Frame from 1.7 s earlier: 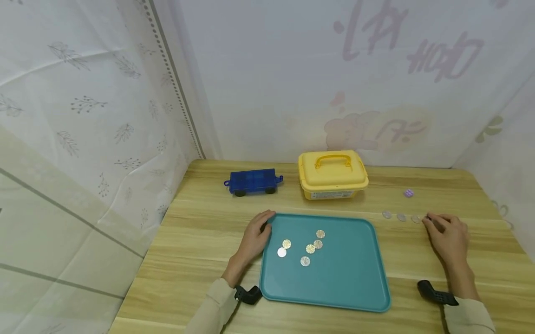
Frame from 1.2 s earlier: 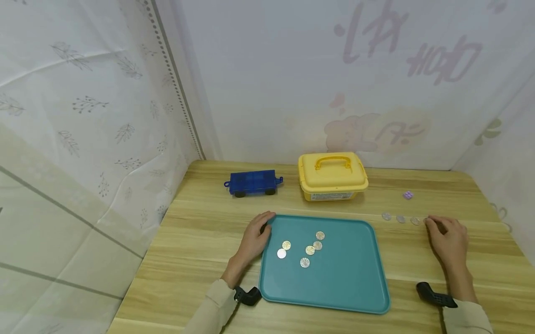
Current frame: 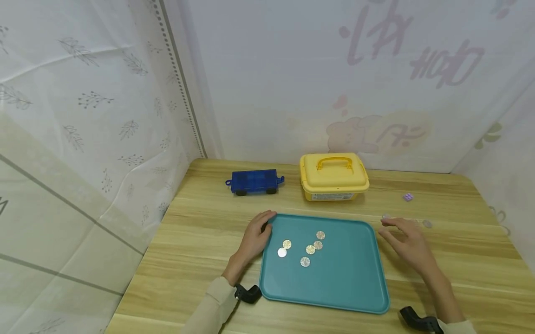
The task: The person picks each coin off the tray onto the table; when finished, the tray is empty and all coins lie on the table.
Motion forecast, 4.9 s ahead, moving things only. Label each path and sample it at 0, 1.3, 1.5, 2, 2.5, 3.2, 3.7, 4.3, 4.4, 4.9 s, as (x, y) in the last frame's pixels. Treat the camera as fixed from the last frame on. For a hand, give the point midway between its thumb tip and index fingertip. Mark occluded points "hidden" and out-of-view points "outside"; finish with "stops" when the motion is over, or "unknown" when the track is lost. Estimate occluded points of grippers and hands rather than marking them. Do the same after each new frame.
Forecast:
silver coin: (305, 262) (305, 262) (305, 262) (305, 262) (304, 260) (304, 259) (305, 259) (307, 262) (310, 260) (336, 238)
right hand: (378, 228) (315, 254) (310, 257) (301, 262) (299, 263) (299, 262) (298, 265) (299, 268) (301, 266) (329, 242)

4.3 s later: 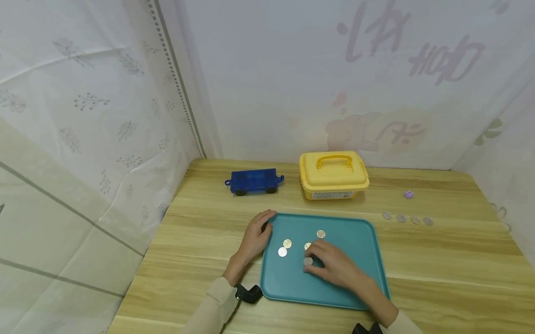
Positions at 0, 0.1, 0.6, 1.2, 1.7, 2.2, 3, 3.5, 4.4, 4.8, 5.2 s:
silver coin: (308, 262) (310, 259) (337, 237) (389, 218) (426, 219) (441, 222) stops
right hand: (300, 267) (301, 265) (329, 241) (383, 219) (425, 219) (443, 223) (442, 221) (446, 220) (408, 213) (353, 216) (324, 226)

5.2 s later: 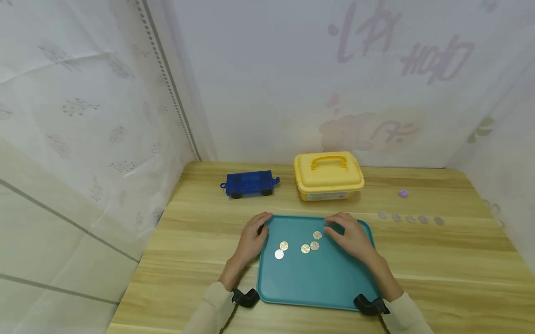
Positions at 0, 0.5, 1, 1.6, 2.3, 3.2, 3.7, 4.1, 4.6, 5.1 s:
pale gold coin: (317, 235) (317, 235) (317, 235) (321, 235) (324, 232) (359, 218) (385, 226) (385, 228) hidden hidden
right hand: (320, 227) (314, 235) (312, 238) (315, 238) (315, 235) (351, 218) (376, 227) stops

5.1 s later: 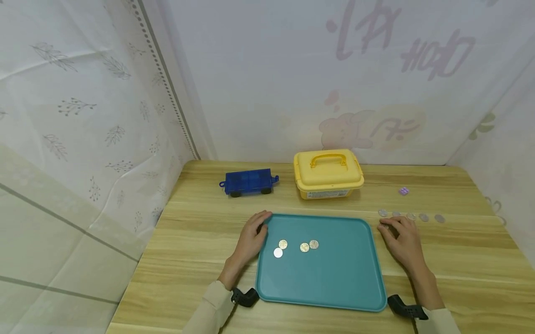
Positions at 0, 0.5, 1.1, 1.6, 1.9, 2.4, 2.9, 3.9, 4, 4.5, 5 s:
silver coin: (313, 244) (313, 244) (313, 244) (313, 244) (313, 244) (313, 244) (312, 244) (352, 223) (357, 224) (383, 226) (397, 229)
right hand: (377, 226) (376, 224) (341, 224) (316, 236) (308, 248) (308, 247) (303, 250) (344, 230) (350, 229) (377, 226) (393, 229)

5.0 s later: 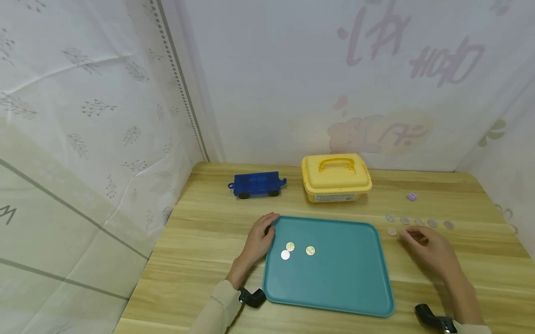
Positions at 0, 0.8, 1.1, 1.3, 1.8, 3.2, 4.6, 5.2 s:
right hand: (400, 234) (404, 234) (404, 233) (403, 234) (392, 231) (309, 248) (301, 252) (299, 255)

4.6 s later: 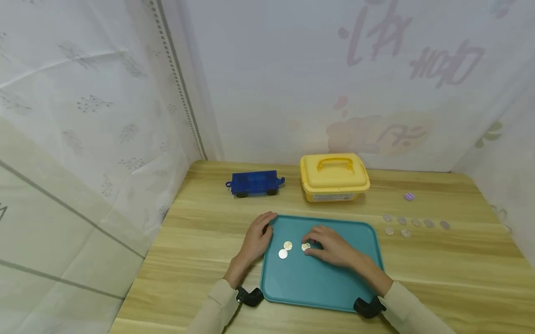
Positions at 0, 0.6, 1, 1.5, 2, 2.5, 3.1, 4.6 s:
gold coin: (306, 247) (306, 249) (307, 249) (320, 237) (358, 225) (389, 224) (419, 233) hidden
right hand: (299, 252) (297, 254) (299, 256) (312, 241) (351, 228) (385, 224) (420, 233) (406, 226)

